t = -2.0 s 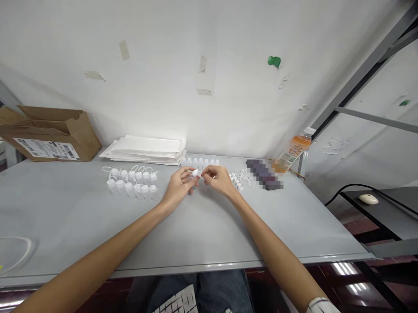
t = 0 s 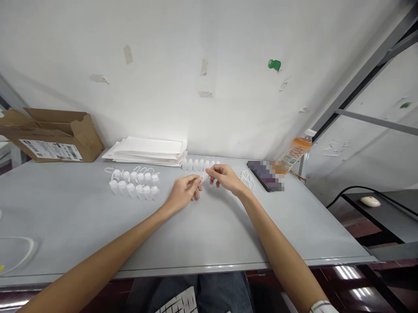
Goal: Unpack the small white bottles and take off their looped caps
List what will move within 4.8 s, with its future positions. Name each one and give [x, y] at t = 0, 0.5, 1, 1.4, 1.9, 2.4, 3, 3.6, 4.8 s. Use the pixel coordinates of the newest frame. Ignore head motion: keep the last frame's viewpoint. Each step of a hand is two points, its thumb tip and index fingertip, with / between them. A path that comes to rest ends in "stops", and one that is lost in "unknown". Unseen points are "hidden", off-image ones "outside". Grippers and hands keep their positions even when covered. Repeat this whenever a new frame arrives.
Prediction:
small white bottle cap: [207, 171] hidden hidden hidden [230, 165] [236, 175] [231, 180] [213, 190] [202, 186]
left hand: [203, 178]/[203, 186] [206, 179]/[204, 180] [199, 172]/[203, 176] [205, 180]/[203, 180] [203, 174]/[204, 183] [205, 177]/[203, 187] [204, 176]/[204, 185] [204, 176]/[204, 187] [201, 174]/[201, 182]
right hand: [205, 169]/[210, 178] [204, 170]/[212, 180] [204, 174]/[209, 180] [205, 171]/[215, 179] [227, 166]/[228, 165] [236, 178]/[237, 178] [237, 185]/[234, 189] [225, 190]/[228, 190] [210, 189]/[208, 191]

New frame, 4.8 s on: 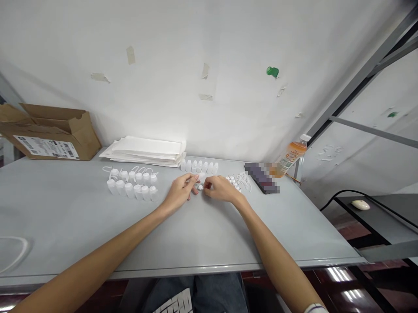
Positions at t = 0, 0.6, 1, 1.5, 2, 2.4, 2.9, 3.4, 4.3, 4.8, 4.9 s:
small translucent white bottle: [201, 177] [200, 175] [201, 176] [202, 177] [202, 178] [202, 178] [199, 179] [199, 180] [207, 179] [207, 184] [206, 185]
small white bottle cap: [201, 187] [230, 171] [230, 179] stops
white cord loop: hidden [205, 173] [206, 174] [207, 175] [207, 176] [208, 177] [205, 177] [206, 177] [239, 158] [246, 179] [244, 180]
left hand: [199, 175]/[199, 183] [200, 173]/[202, 181] [201, 175]/[202, 182] [202, 175]/[202, 184] [202, 177]/[202, 186] [204, 178]/[203, 184] [204, 178]/[203, 182] [204, 179]/[203, 182] [207, 180]/[202, 192] [207, 187]/[207, 191] [208, 188]/[207, 191]
right hand: [208, 190]/[206, 192] [228, 171]/[230, 175] [230, 178]/[234, 183] [231, 181]/[232, 184] [233, 182]/[233, 184] [230, 176]/[230, 180] [204, 177]/[205, 180] [206, 172]/[205, 178] [242, 152]/[237, 156] [247, 176]/[247, 177] [246, 179]/[245, 180]

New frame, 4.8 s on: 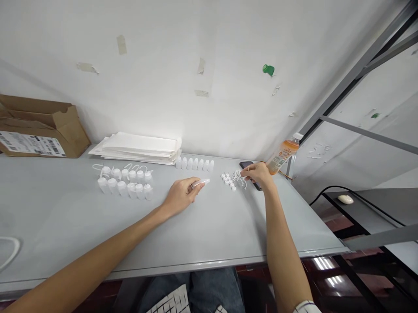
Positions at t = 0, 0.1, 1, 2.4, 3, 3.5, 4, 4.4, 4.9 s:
small translucent white bottle: [202, 182] [202, 182] [203, 183] [218, 163] stops
left hand: [203, 184]/[203, 188] [204, 185]/[203, 189] [204, 185]/[203, 189] [195, 173]/[201, 175] [195, 174]/[201, 179] [195, 175]/[200, 180] [198, 181]/[201, 183] [161, 164]/[156, 167] [149, 181]/[147, 183]
right hand: [242, 174]/[242, 174] [241, 176]/[240, 177] [238, 177]/[240, 179] [223, 161]/[223, 163] [218, 166]/[217, 165] [216, 168]/[215, 163] [218, 165]/[219, 159] [220, 162]/[220, 157] [225, 160]/[225, 159]

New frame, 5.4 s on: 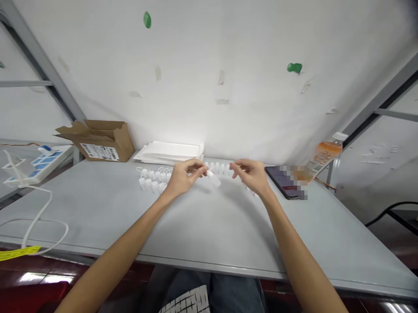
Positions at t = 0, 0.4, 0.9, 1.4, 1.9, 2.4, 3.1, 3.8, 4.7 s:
small translucent white bottle: [214, 179] [215, 183] [219, 181] [219, 180] [224, 180] [223, 182] [217, 177] [219, 176] [215, 177]
small white bottle cap: [209, 173] [211, 179] [213, 180] [213, 178] [217, 179] [216, 181] [211, 176] [213, 174] [222, 169]
white cord loop: [204, 168] [207, 173] [208, 177] [208, 177] [212, 178] [213, 180] [206, 175] [208, 174] [215, 173]
left hand: [209, 168]/[207, 170] [212, 171]/[208, 175] [210, 172]/[202, 183] [209, 170]/[201, 184] [214, 178]/[213, 181] [210, 179]/[208, 186] [209, 175]/[201, 181] [210, 173]/[207, 180] [213, 176]/[213, 183]
right hand: [231, 164]/[231, 170] [211, 183]/[211, 188] [214, 184]/[214, 180] [215, 182]/[214, 178] [217, 183]/[218, 183] [218, 185]/[216, 181] [214, 178]/[212, 174] [216, 178]/[215, 173] [222, 172]/[222, 176]

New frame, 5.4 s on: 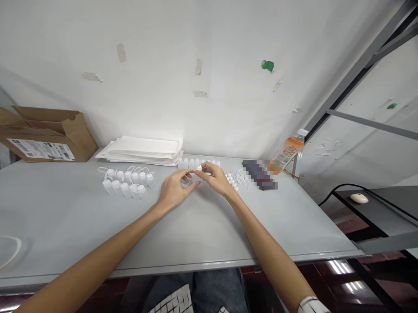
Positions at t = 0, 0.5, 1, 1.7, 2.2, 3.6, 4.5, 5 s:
small white bottle cap: [199, 168] hidden hidden hidden hidden hidden [206, 170] [230, 171]
white cord loop: [195, 171] [196, 174] hidden hidden hidden [202, 174] stops
left hand: [199, 181]/[196, 173] [195, 177]/[197, 173] [196, 178]/[196, 170] [195, 173]/[192, 187] [190, 169]/[190, 177] [197, 177]/[199, 177] [193, 169]/[196, 174] [196, 172]/[192, 182]
right hand: [197, 170]/[199, 173] [195, 173]/[200, 180] [194, 169]/[201, 181] [196, 170]/[205, 179] [196, 179]/[197, 183] [202, 176]/[200, 174] [204, 173]/[204, 170] [228, 171]/[232, 175]

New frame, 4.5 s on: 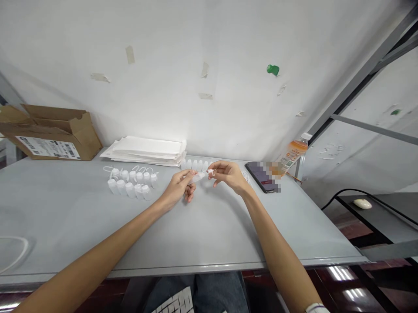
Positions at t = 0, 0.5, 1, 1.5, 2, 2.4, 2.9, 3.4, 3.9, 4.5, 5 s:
small white bottle cap: [210, 172] [234, 174] [233, 188] stops
white cord loop: [207, 172] [208, 175] [210, 177] [210, 177] [210, 176] [211, 179] [209, 178] [209, 173] [234, 157] [247, 174] [246, 176]
left hand: [197, 170]/[199, 175] [200, 173]/[196, 183] [200, 174]/[196, 185] [201, 174]/[196, 185] [201, 173]/[196, 185] [203, 176]/[201, 181] [205, 178]/[201, 180] [205, 175]/[200, 177] [198, 173]/[196, 175] [204, 179]/[204, 183] [205, 179]/[204, 183]
right hand: [209, 174]/[209, 171] [232, 173]/[235, 177] [237, 188]/[236, 192] [238, 187]/[236, 190] [236, 186]/[236, 188] [218, 169]/[218, 176] [208, 176]/[210, 182] [211, 170]/[211, 176] [240, 157]/[236, 160] [250, 172]/[247, 173] [247, 173]/[246, 175]

